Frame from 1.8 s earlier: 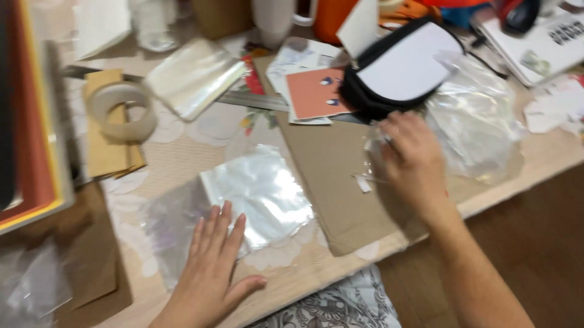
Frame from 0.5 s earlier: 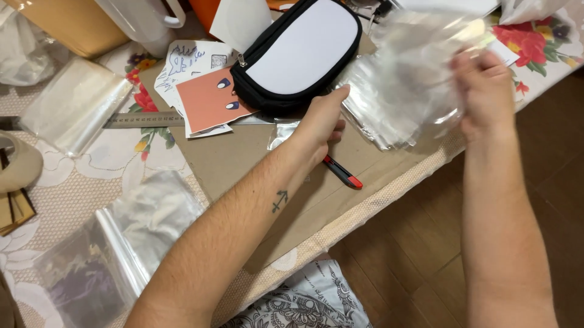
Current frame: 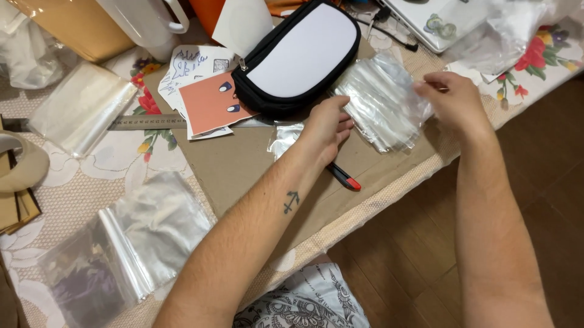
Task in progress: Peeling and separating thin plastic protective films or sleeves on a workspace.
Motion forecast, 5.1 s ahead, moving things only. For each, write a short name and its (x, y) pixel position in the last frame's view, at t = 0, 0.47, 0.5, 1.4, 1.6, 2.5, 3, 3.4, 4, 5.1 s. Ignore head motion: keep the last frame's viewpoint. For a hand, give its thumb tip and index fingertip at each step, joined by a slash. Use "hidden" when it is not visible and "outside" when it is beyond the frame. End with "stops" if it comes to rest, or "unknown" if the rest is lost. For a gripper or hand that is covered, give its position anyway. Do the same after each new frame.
thick stack of clear plastic sleeves: (383, 102) (392, 103) (392, 102) (167, 194) (103, 223) (46, 245) (56, 237) (58, 254) (50, 274) (40, 260)
left hand: (346, 97)/(346, 103) (377, 96)/(362, 97) (377, 97)/(362, 97) (172, 183)/(182, 159) (96, 218)/(105, 191) (47, 238)/(72, 220) (68, 234)/(80, 214) (65, 242)/(86, 226) (66, 247)/(98, 230) (61, 237)/(79, 219)
right hand: (416, 83)/(424, 77) (391, 93)/(419, 81) (393, 94)/(420, 82) (205, 139)/(202, 149) (146, 159)/(134, 172) (116, 186)/(118, 173) (76, 185)/(76, 173) (64, 166)/(53, 151) outside (66, 212)/(99, 178)

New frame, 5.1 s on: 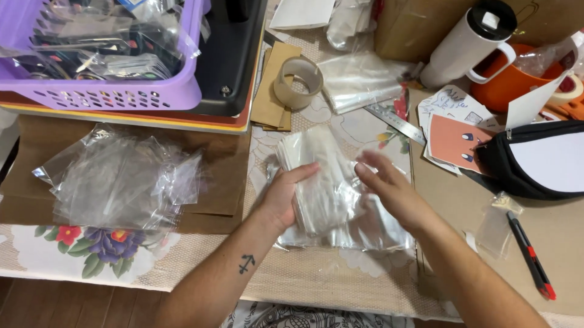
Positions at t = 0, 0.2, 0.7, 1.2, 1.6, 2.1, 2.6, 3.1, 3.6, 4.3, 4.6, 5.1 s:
thick stack of clear plastic sleeves: (318, 180) (333, 177) (346, 170) (372, 174) (378, 171) (380, 169) (389, 170) (389, 164) (378, 168) (361, 170) (362, 156) (365, 157)
left hand: (323, 171)/(320, 162) (330, 168)/(327, 155) (346, 134)/(342, 141) (380, 162)/(359, 119) (390, 162)/(371, 120) (400, 154)/(375, 116) (400, 158)/(367, 116) (420, 167)/(380, 117) (376, 169)/(360, 109) (360, 162)/(350, 93) (354, 143)/(335, 112) (348, 154)/(339, 128)
right hand: (358, 162)/(363, 147) (375, 152)/(349, 162) (359, 170)/(354, 163) (401, 139)/(349, 154) (409, 146)/(353, 156) (405, 143)/(358, 145) (415, 140)/(354, 145) (423, 147)/(361, 149) (426, 143)/(358, 143) (365, 175)/(351, 170) (367, 167)/(359, 161) (375, 162)/(371, 159)

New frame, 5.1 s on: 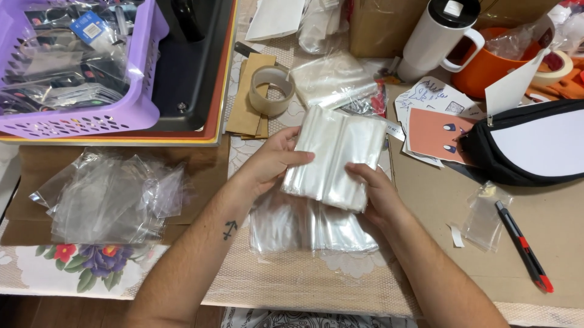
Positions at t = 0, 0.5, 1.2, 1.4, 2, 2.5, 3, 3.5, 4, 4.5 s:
thick stack of clear plastic sleeves: (335, 159) (332, 161) (345, 156) (339, 157) (346, 149) (334, 108) (331, 120) (338, 168) (349, 217) (354, 222)
left hand: (314, 157)/(309, 132) (321, 155)/(316, 141) (335, 182)/(324, 142) (338, 172)/(325, 139) (308, 178)/(311, 140) (323, 140)/(322, 120) (320, 139)/(320, 128) (318, 168)/(325, 148) (304, 226)/(296, 234) (313, 233)/(318, 228)
right hand: (342, 162)/(343, 160) (335, 157)/(335, 159) (351, 165)/(346, 166) (348, 169)/(343, 169) (354, 153)/(357, 156) (352, 129)/(356, 130) (329, 139)/(336, 122) (364, 186)/(336, 149) (370, 220)/(370, 186) (374, 215)/(366, 189)

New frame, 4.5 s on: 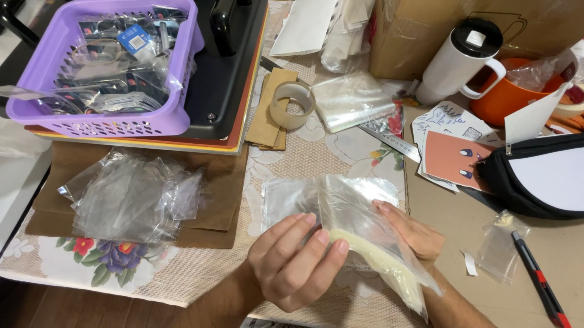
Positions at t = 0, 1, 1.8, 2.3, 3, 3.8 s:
thick stack of clear plastic sleeves: (370, 239) (373, 243) (374, 234) (384, 233) (352, 206) (367, 217)
left hand: (337, 247)/(342, 243) (337, 251)/(341, 246) (343, 231)/(341, 224) (373, 223)/(363, 216) (357, 183)/(357, 164) (352, 192)/(359, 182)
right hand: (386, 233)/(380, 207) (389, 239)/(386, 211) (385, 221)/(376, 201) (366, 240)/(381, 206) (356, 224)/(353, 213) (390, 179)/(362, 197)

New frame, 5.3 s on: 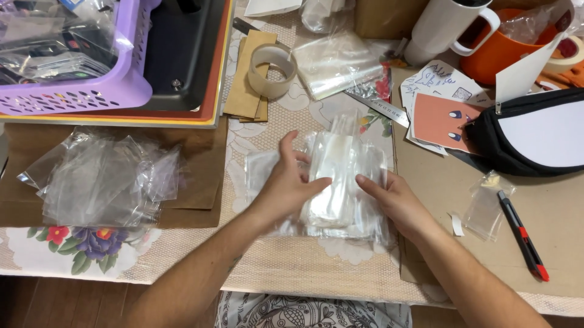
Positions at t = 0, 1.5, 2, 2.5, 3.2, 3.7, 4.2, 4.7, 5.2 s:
thick stack of clear plastic sleeves: (339, 180) (324, 189) (317, 188) stops
single clear plastic sleeve: hidden hidden hidden hidden hidden (280, 174) (301, 172) (358, 149) (379, 142)
left hand: (327, 184)/(291, 134) (286, 196)/(233, 141) (270, 190)/(232, 135) (271, 193)/(235, 140) (269, 191)/(234, 140) (260, 189)/(232, 142) (260, 166)/(263, 147) (329, 231)/(335, 200) (321, 232)/(332, 202)
right hand: (354, 180)/(354, 180) (367, 191)/(392, 163) (329, 221)/(332, 192) (347, 226)/(356, 211) (373, 199)/(335, 198) (359, 197)/(333, 195) (338, 180)/(330, 159) (380, 146)/(368, 142) (411, 148)/(402, 145)

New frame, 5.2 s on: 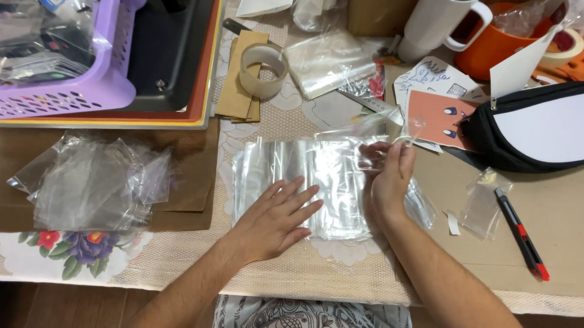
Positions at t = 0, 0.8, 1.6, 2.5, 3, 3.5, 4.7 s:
single clear plastic sleeve: (370, 141) (333, 166) (306, 178) (322, 189) (322, 189) hidden hidden
single clear plastic sleeve: (418, 202) (418, 202) (418, 202) (418, 202) (418, 202) (415, 180) (324, 159)
left hand: (312, 234)/(322, 204) (308, 164)/(278, 117) (260, 142)/(255, 142) (342, 184)/(329, 149) (334, 197)/(333, 155) (344, 192)/(332, 156) (318, 166)/(292, 135)
right hand: (401, 146)/(392, 144) (356, 153)/(343, 141) (360, 161)/(358, 166) (368, 187)/(374, 187) (307, 216)/(327, 164) (399, 208)/(429, 170) (322, 177)/(332, 171)

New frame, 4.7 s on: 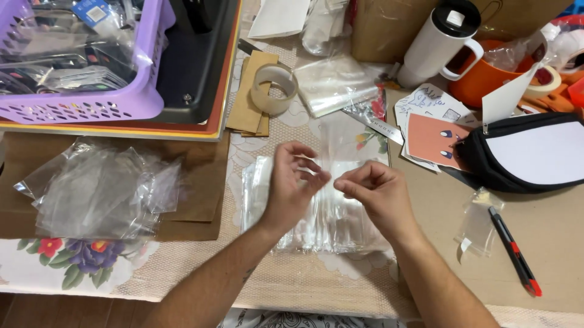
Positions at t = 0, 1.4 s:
single clear plastic sleeve: (347, 169) (318, 198)
left hand: (332, 177)/(305, 148) (262, 187)/(255, 176)
right hand: (333, 187)/(342, 182) (371, 200)/(373, 216)

